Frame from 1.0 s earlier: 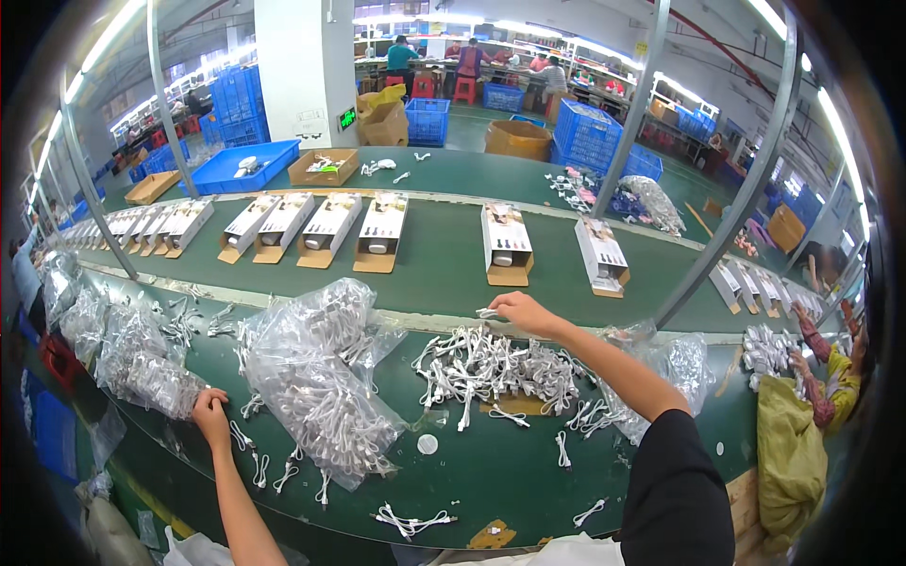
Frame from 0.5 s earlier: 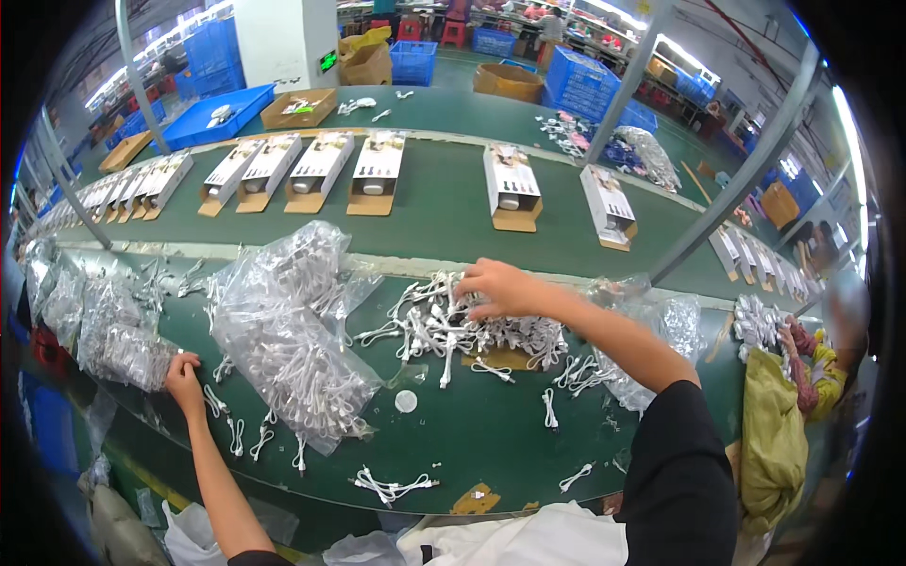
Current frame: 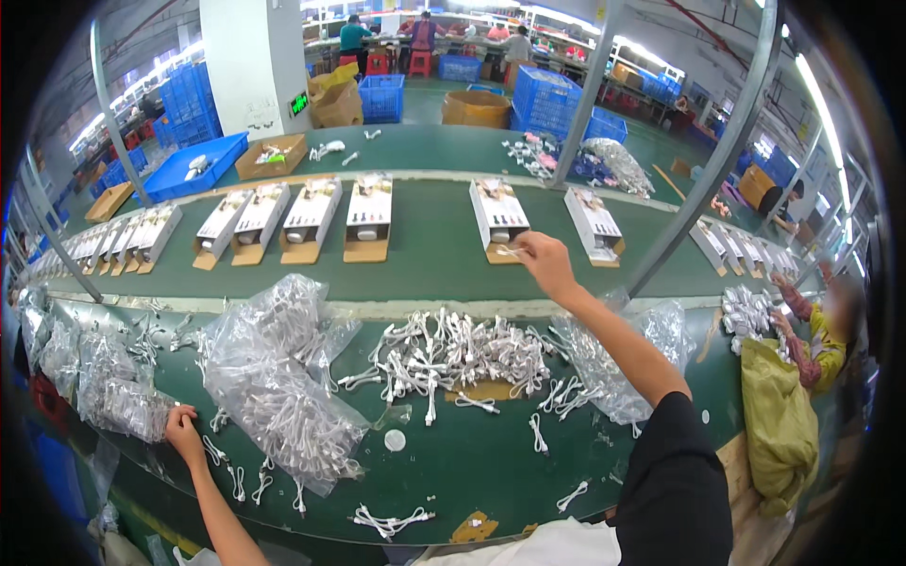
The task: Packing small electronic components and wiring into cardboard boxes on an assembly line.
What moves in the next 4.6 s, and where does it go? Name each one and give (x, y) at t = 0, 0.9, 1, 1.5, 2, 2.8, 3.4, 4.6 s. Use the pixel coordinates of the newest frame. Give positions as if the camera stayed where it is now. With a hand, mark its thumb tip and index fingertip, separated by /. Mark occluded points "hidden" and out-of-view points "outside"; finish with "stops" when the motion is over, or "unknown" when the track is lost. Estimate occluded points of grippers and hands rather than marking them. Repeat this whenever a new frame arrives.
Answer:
coiled white cable: (511, 252) (570, 245) (570, 245) (570, 245) (570, 245) (570, 245) (570, 245) hidden
coiled white cable: hidden (456, 328) (458, 329) (495, 295) (472, 227) (560, 257) stops
coiled white cable: hidden hidden hidden hidden hidden (448, 330) (439, 278) (478, 256)
right hand: (517, 255)/(517, 250) (459, 345)/(455, 323) (460, 346)/(460, 323) (464, 312)/(471, 314) (466, 264)/(465, 258) (456, 362)/(457, 341) (450, 296)/(453, 296) (453, 349)/(455, 336)

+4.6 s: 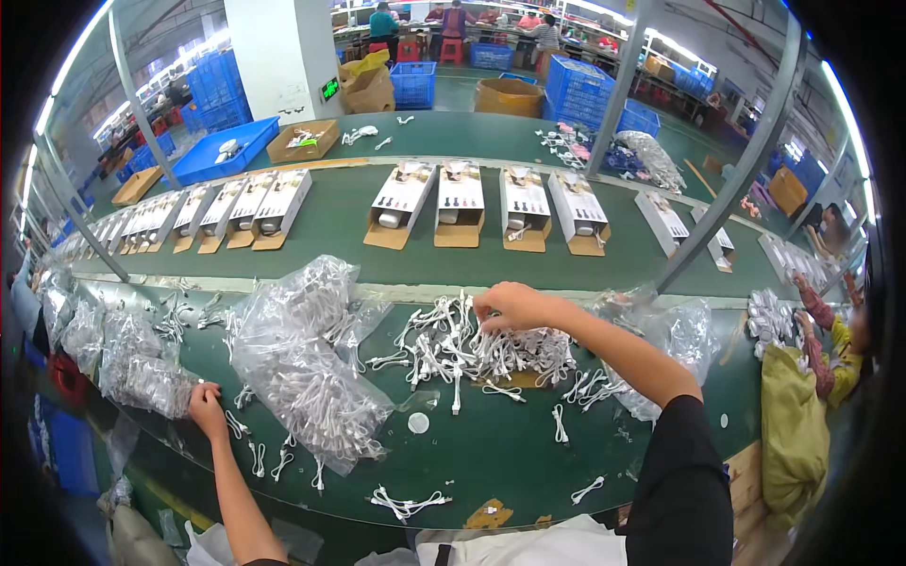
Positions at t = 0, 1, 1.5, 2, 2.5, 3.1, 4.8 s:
coiled white cable: (478, 323) (466, 236) (500, 228) (500, 228) (500, 228) hidden hidden
coiled white cable: hidden hidden (463, 307) (477, 225) (495, 226) hidden hidden
coiled white cable: hidden hidden hidden hidden hidden (479, 321) (464, 219)
left hand: (207, 391)/(213, 392) (207, 391)/(212, 393) (204, 395)/(210, 396) (209, 392)/(214, 391) (210, 394)/(218, 392) (147, 380)/(146, 353) (298, 525)/(185, 487)
right hand: (485, 331)/(488, 318) (500, 250)/(493, 245) (475, 298)/(471, 293) (493, 240)/(491, 233) (491, 294)/(484, 278) (504, 314)/(497, 310) (473, 235)/(476, 225)

